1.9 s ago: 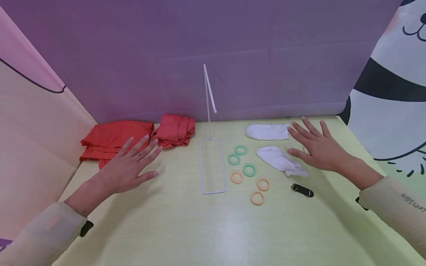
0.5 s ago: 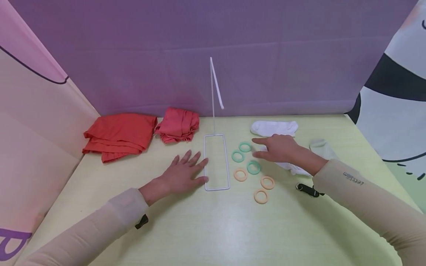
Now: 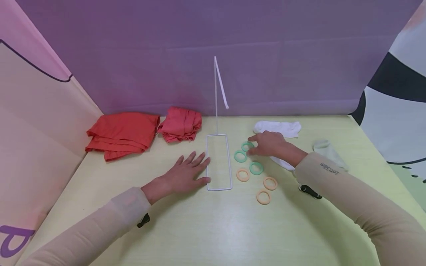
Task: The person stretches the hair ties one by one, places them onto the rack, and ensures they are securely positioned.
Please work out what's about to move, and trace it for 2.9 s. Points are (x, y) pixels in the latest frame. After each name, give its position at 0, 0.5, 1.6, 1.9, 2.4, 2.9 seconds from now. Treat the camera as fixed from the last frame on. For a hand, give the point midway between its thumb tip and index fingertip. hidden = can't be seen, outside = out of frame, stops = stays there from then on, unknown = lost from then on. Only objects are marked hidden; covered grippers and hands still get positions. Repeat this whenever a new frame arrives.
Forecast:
green hair tie: (248, 147) (247, 148) (246, 130) (243, 132) (230, 114) (223, 94)
right hand: (241, 147) (239, 147) (239, 131) (235, 132) (224, 114) (221, 94)

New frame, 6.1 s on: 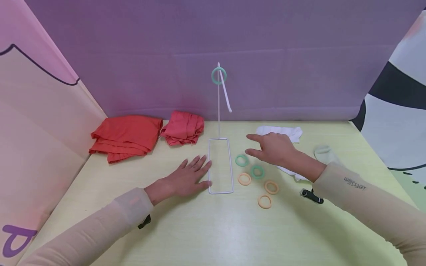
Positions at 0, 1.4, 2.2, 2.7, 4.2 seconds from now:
green hair tie: (242, 160) (240, 160) (242, 145) (244, 134) (227, 86)
right hand: (240, 145) (232, 160) (234, 145) (236, 134) (222, 87)

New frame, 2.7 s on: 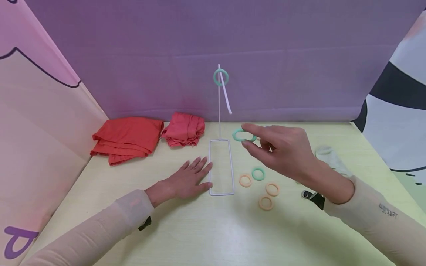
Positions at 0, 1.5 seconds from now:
green hair tie: (244, 135) (227, 88)
right hand: (236, 136) (223, 89)

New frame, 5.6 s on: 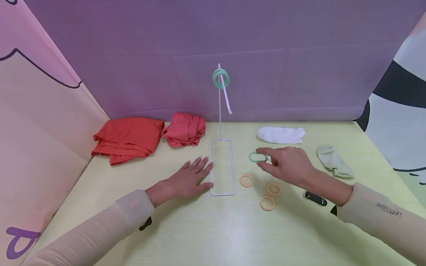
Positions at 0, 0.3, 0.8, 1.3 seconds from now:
green hair tie: (258, 157) (253, 145) (239, 123) hidden
right hand: (250, 158) (246, 145) (232, 124) unknown

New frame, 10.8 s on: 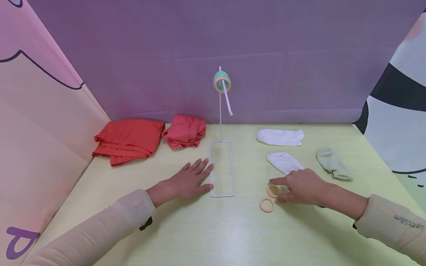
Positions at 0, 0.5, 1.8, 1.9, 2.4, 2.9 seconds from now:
orange hair tie: (273, 191) (273, 191) (266, 165) (263, 154) (239, 128) (229, 106)
right hand: (265, 190) (264, 192) (257, 166) (255, 156) (232, 130) (224, 108)

